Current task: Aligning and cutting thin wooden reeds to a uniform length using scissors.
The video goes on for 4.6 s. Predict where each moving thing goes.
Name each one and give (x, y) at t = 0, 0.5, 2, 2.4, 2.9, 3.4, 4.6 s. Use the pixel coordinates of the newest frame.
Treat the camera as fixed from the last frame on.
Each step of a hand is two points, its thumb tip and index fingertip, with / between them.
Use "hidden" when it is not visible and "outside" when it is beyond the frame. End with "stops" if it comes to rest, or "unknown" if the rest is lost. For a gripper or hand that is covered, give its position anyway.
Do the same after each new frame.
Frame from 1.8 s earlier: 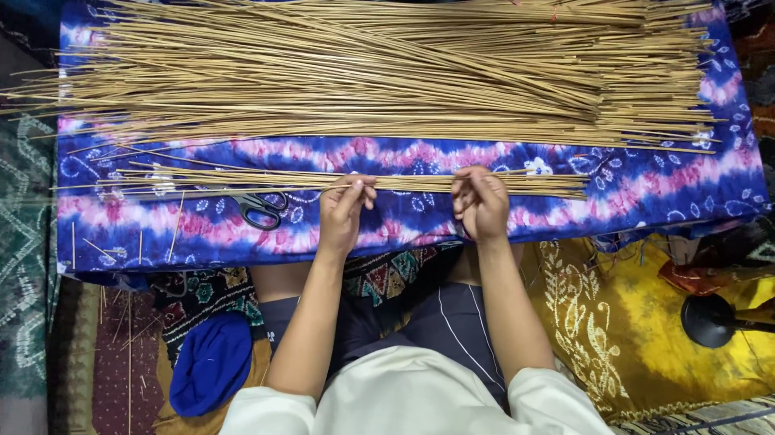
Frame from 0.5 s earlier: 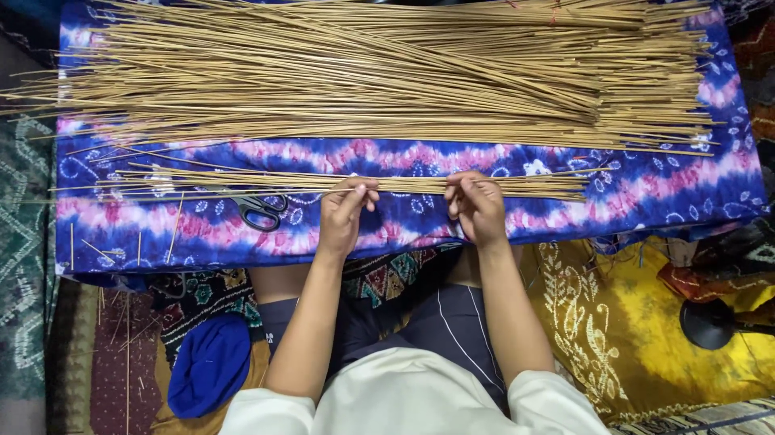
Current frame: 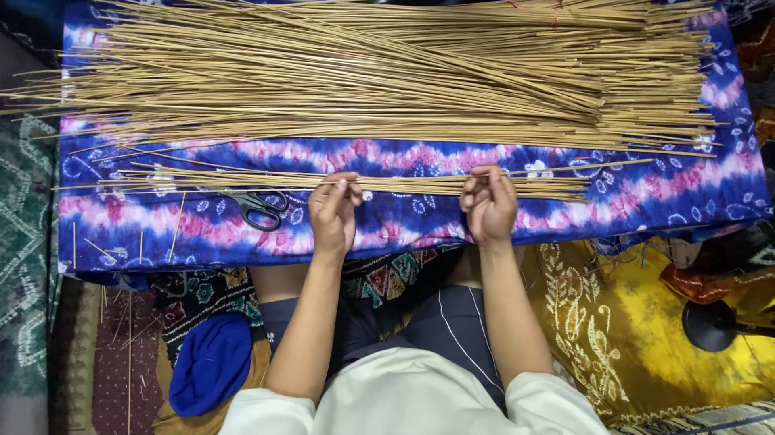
small bundle of thin reeds: (346, 184) (346, 184) (346, 184) (346, 184) (346, 184) (346, 184) (376, 181)
single long thin reed: (333, 184) (334, 187) (287, 187) (289, 187) (283, 184) (282, 178) hidden
left hand: (342, 180)/(353, 174) (358, 184)/(369, 180) (360, 183)/(370, 180) (353, 182)/(366, 179) (355, 181)/(368, 180) (346, 176)/(360, 175) (372, 191)/(375, 180)
right hand: (496, 170)/(475, 169) (481, 175)/(463, 173) (465, 177)/(451, 176) (490, 172)/(473, 170) (458, 179)/(441, 179) (456, 193)/(453, 184) (483, 189)/(474, 179)

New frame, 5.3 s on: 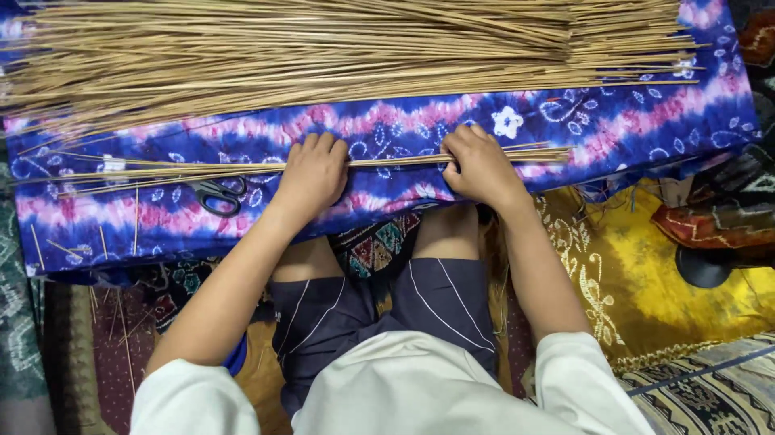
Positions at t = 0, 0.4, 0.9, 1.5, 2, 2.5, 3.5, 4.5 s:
small bundle of thin reeds: (327, 166) (326, 175) (299, 165) (253, 176) (246, 176) (245, 183) (295, 162) (294, 157)
left hand: (342, 171)/(338, 157) (348, 185)/(346, 166) (331, 170)/(325, 160) (340, 179)/(321, 171) (353, 170)/(336, 166) (373, 172)/(354, 169) (341, 161)/(342, 149) (329, 132)/(330, 117)
right hand: (452, 168)/(449, 155) (454, 179)/(454, 161) (453, 174)/(455, 160) (452, 156)/(450, 149) (528, 113)/(493, 99) (503, 134)/(525, 97) (453, 146)/(449, 129) (446, 113)/(448, 102)

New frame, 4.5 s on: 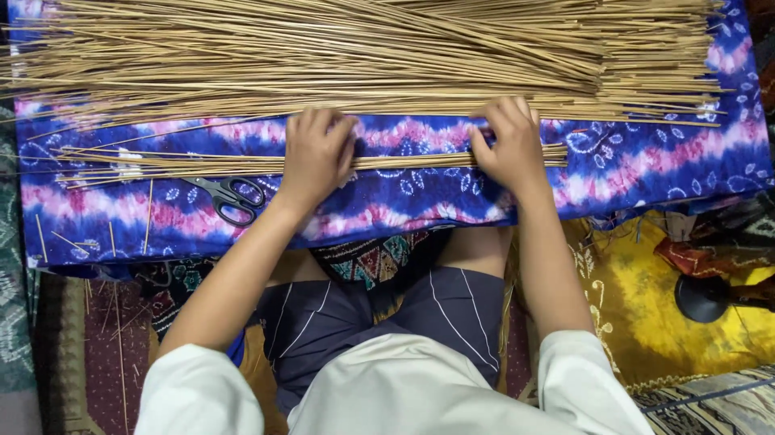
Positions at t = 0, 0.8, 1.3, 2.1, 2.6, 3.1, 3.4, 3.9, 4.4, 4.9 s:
single long thin reed: hidden hidden (287, 156) (291, 171) (291, 168) (300, 166) stops
left hand: (352, 138)/(355, 124) (344, 103)/(353, 94) (365, 178)/(361, 174) (351, 160)/(359, 160) (355, 161)/(362, 159) (356, 161)/(363, 158) (363, 165)/(370, 159) (351, 159)/(361, 155) (342, 160)/(353, 156) (353, 162)/(363, 157)
right hand: (469, 129)/(473, 119) (490, 104)/(484, 91) (481, 140)/(462, 146) (483, 149)/(466, 156) (461, 157)/(448, 159) (462, 155)/(446, 161) (459, 157)/(446, 161) (488, 146)/(468, 149) (496, 149)/(471, 150) (482, 151)/(459, 150)

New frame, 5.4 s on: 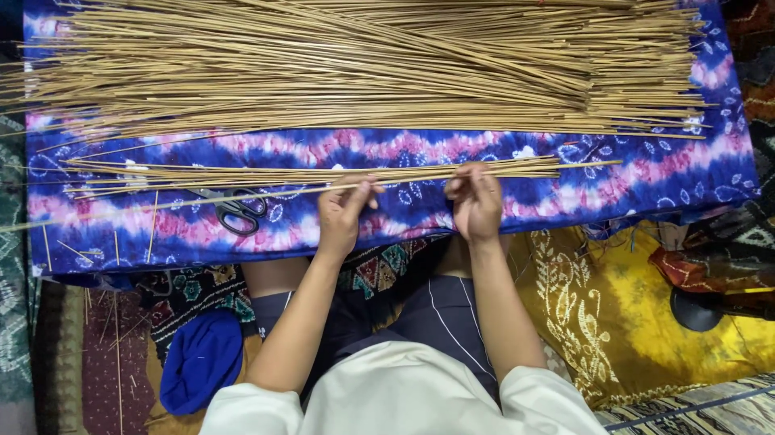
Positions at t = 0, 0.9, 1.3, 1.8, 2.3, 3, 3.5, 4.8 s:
single long thin reed: (311, 191) (310, 184) (280, 197) (275, 198) (275, 189) (278, 191) (280, 190) (285, 195)

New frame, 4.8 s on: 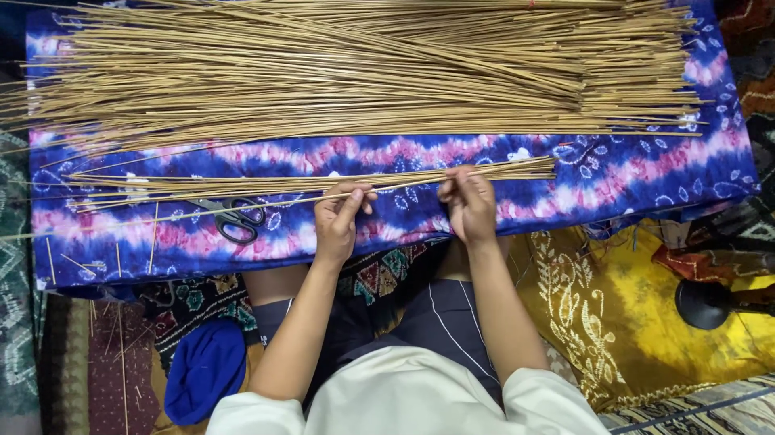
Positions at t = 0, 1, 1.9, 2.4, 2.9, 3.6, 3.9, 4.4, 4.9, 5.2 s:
single long thin reed: (279, 203) (297, 201) (294, 200) (287, 206) (288, 202) (292, 195) (295, 185) (292, 196) (290, 205) (297, 198)
left hand: (360, 189)/(369, 186) (361, 189)/(369, 185) (355, 185)/(363, 184) (345, 190)/(353, 186) (348, 191)/(356, 187) (358, 184)/(365, 179) (348, 177)/(356, 173) (362, 183)/(370, 182) (374, 187)/(381, 185) (349, 175)/(364, 180)
right hand: (464, 171)/(448, 171) (461, 171)/(444, 172) (464, 172)/(450, 172) (481, 169)/(459, 168) (470, 170)/(453, 168) (479, 164)/(460, 164) (483, 161)/(462, 161) (464, 170)/(447, 172) (467, 168)/(451, 170) (481, 164)/(465, 162)

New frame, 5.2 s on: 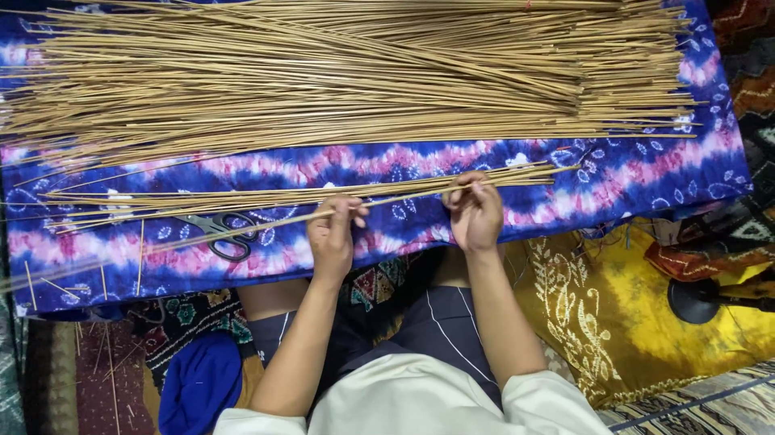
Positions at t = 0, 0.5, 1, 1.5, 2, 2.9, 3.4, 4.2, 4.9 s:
single long thin reed: (291, 221) (305, 212) (301, 222) (302, 220) (301, 224) (297, 241) (298, 227) (305, 221) (302, 212)
left hand: (344, 198)/(359, 201) (343, 198)/(358, 198) (356, 201)/(370, 203) (362, 202)/(372, 200) (371, 206)/(374, 207) (374, 213)/(370, 218) (353, 201)/(343, 212) (337, 203)/(333, 215) (336, 195)/(337, 204)
right hand: (476, 181)/(460, 178) (481, 177)/(461, 178) (458, 181)/(441, 184) (463, 181)/(445, 183) (467, 182)/(448, 184) (458, 185)/(438, 188) (466, 179)/(450, 182) (484, 176)/(464, 178) (475, 180)/(460, 180)

